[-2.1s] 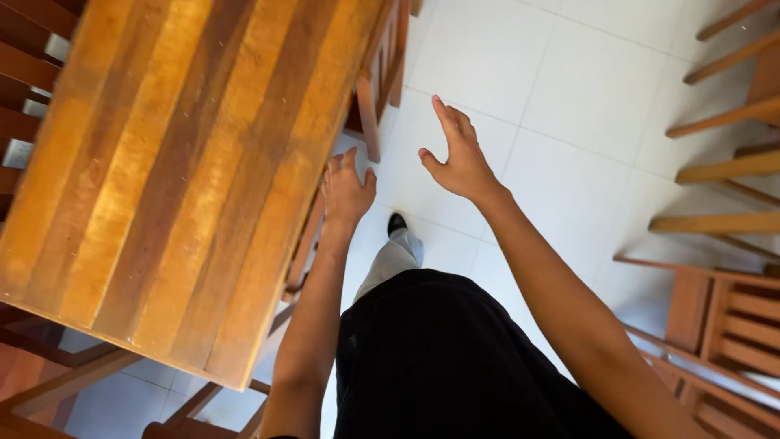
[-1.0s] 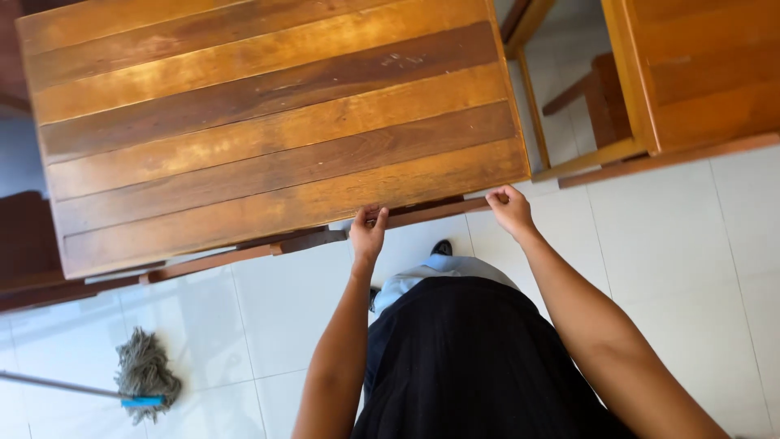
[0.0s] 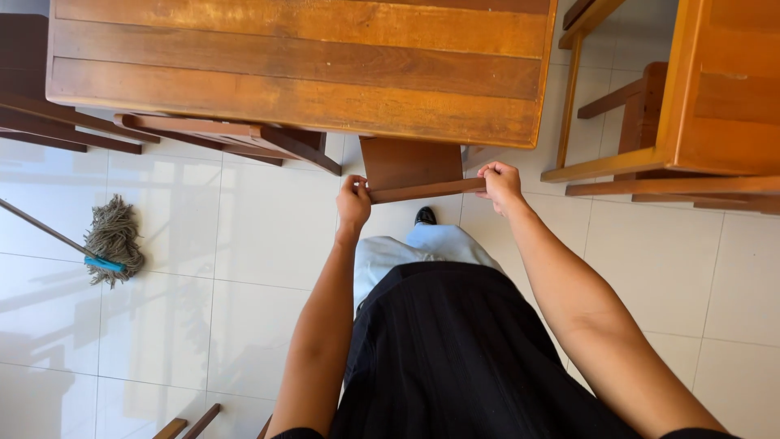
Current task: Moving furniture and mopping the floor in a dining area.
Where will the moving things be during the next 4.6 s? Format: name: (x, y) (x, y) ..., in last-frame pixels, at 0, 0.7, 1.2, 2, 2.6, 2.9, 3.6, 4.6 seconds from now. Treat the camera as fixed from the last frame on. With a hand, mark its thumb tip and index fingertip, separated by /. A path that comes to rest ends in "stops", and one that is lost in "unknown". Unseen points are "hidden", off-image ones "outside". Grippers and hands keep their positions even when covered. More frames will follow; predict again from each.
wooden chair with slatted back: (414, 171) (413, 204) (410, 254) (425, 325) (444, 361) (457, 367) (521, 380) (544, 366)
left hand: (362, 181)/(364, 180) (362, 248)/(364, 248) (356, 311)/(359, 309) (368, 417)/(371, 413) (386, 431)/(389, 429) outside outside outside
right hand: (487, 171)/(480, 174) (484, 254)/(479, 256) (478, 318)/(471, 321) (485, 421)/(480, 426) outside outside outside outside

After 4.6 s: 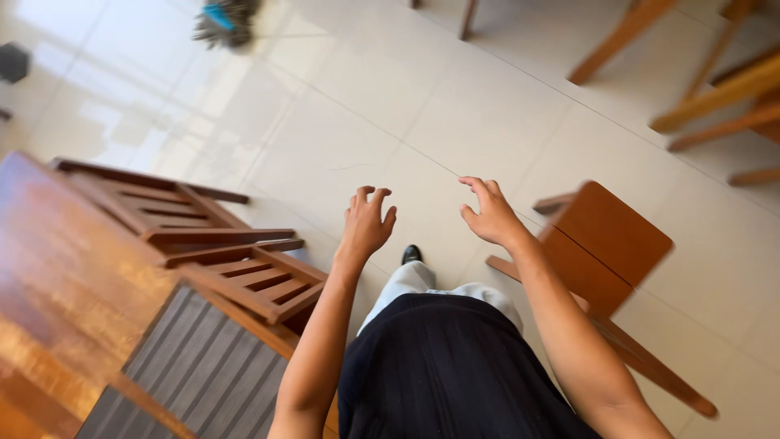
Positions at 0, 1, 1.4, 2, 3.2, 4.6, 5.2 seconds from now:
wooden chair with slatted back: (463, 15) (463, 15) (463, 15) outside outside (440, 15) (413, 78)
left hand: (393, 210)/(388, 193) outside outside outside outside outside/(377, 9) (334, 65)/(346, 79)
right hand: (463, 204)/(459, 179) outside outside outside outside (463, 83)/(459, 90) (431, 153)/(428, 155)

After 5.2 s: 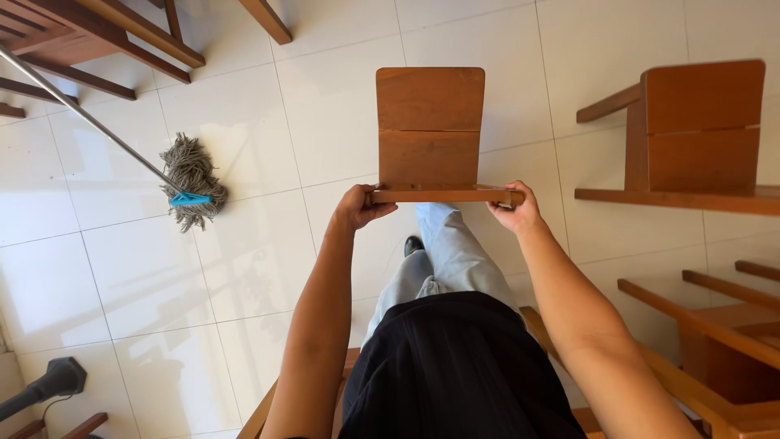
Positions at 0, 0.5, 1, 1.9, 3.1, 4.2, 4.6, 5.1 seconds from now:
wooden chair with slatted back: (429, 134) (445, 171) (459, 188) (476, 189) stops
striped wooden plank table: (266, 19) (266, 19) (266, 19) (266, 19) (266, 19) (266, 19) (266, 19) outside
left hand: (371, 189)/(386, 189) (393, 224)/(407, 225) (423, 257)/(433, 254) (419, 261)/(410, 246) (212, 241)/(206, 231) outside outside outside
right hand: (509, 185)/(502, 187) (531, 223)/(524, 222) (551, 238)/(544, 238) (522, 224)/(523, 206) (306, 173)/(315, 154) outside outside outside

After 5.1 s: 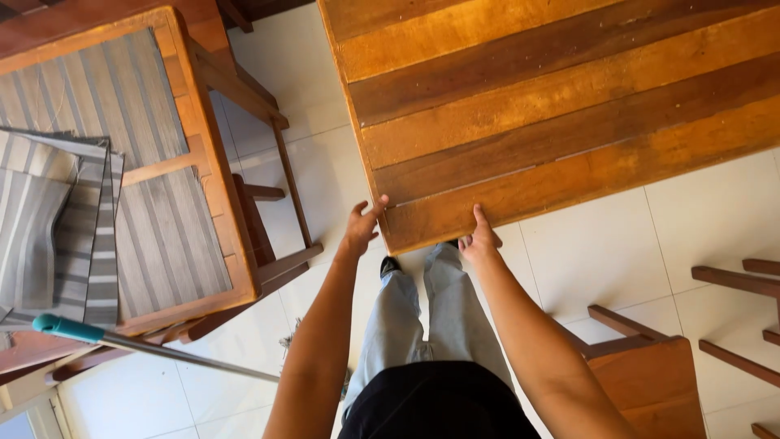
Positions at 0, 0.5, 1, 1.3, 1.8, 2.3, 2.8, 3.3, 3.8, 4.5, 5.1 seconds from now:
striped wooden plank table: (555, 91) (545, 94) (552, 82) (554, 92) (562, 115) (550, 167) (548, 204) (542, 228) (538, 254) (535, 250) (547, 213)
left hand: (383, 199)/(365, 203) (389, 203)/(381, 212) (386, 205)/(375, 222) (392, 216)/(378, 238) (405, 240)/(393, 261) (414, 282)/(405, 300) (420, 315)/(408, 334) (336, 316)/(338, 326) (418, 353)/(413, 346) (463, 341)/(451, 322) (415, 358)/(396, 364)
right hand: (477, 202)/(475, 216) (480, 205)/(473, 210) (473, 207)/(474, 211) (481, 215)/(482, 222) (491, 235)/(490, 241) (501, 272)/(498, 272) (512, 306)/(505, 302) (529, 325)/(522, 320) (508, 342)/(511, 334) (568, 326)/(575, 305) (554, 320)/(549, 320)

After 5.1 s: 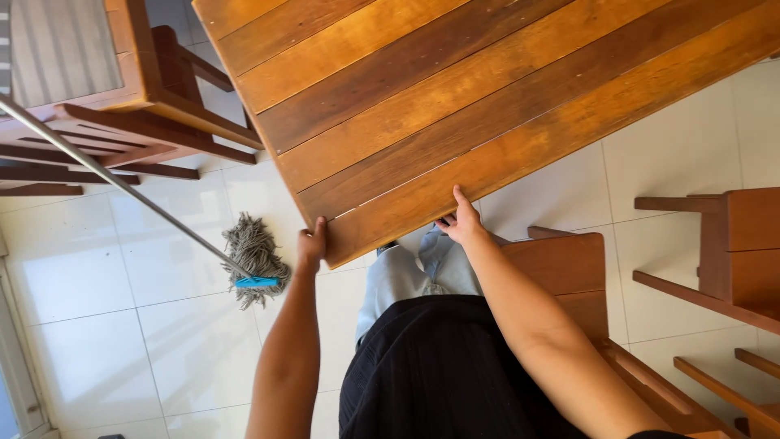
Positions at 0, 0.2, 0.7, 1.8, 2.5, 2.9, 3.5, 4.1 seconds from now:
striped wooden plank table: (463, 79) (447, 85) (446, 104) (430, 53) stops
left hand: (323, 219)/(308, 231) (322, 223)/(323, 237) (328, 223)/(326, 233) (449, 152)/(444, 123) (541, 103)/(544, 69) (631, 87)/(646, 54) (739, 44)/(746, 8) outside
right hand: (458, 186)/(460, 197) (452, 185)/(446, 189) (460, 189)/(458, 195) (534, 139)/(543, 112) (609, 114)/(651, 73) (692, 112)/(749, 76) outside outside

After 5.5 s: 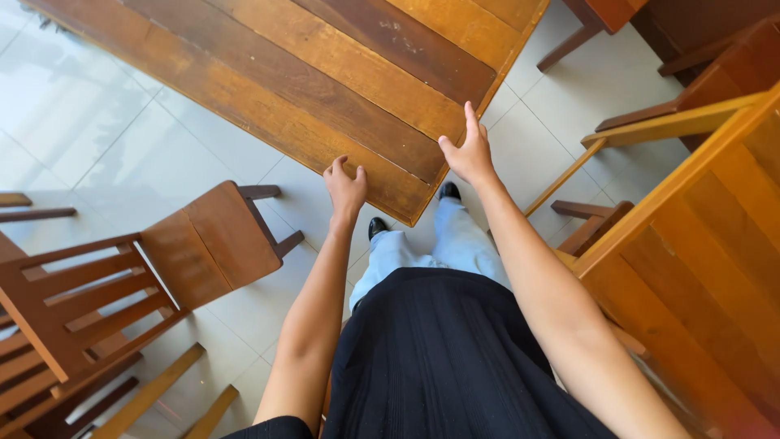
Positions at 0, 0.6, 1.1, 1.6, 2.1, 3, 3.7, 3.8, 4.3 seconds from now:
striped wooden plank table: (341, 61) (371, 57) (390, 47) (399, 27) (360, 109) (348, 105) (360, 53) stops
left hand: (360, 168)/(343, 156) (352, 176)/(344, 189) (366, 186)/(368, 198) (370, 180)/(369, 199) (307, 243)/(312, 256) (363, 225)/(340, 212) (549, 97)/(532, 67) (565, 78)/(545, 49) outside
right hand: (441, 140)/(469, 102) (458, 107)/(499, 99) (462, 114)/(462, 116) (477, 112)/(471, 116) (427, 203)/(428, 201) (471, 164)/(511, 137) (608, 90)/(600, 64) (620, 79)/(614, 47) outside

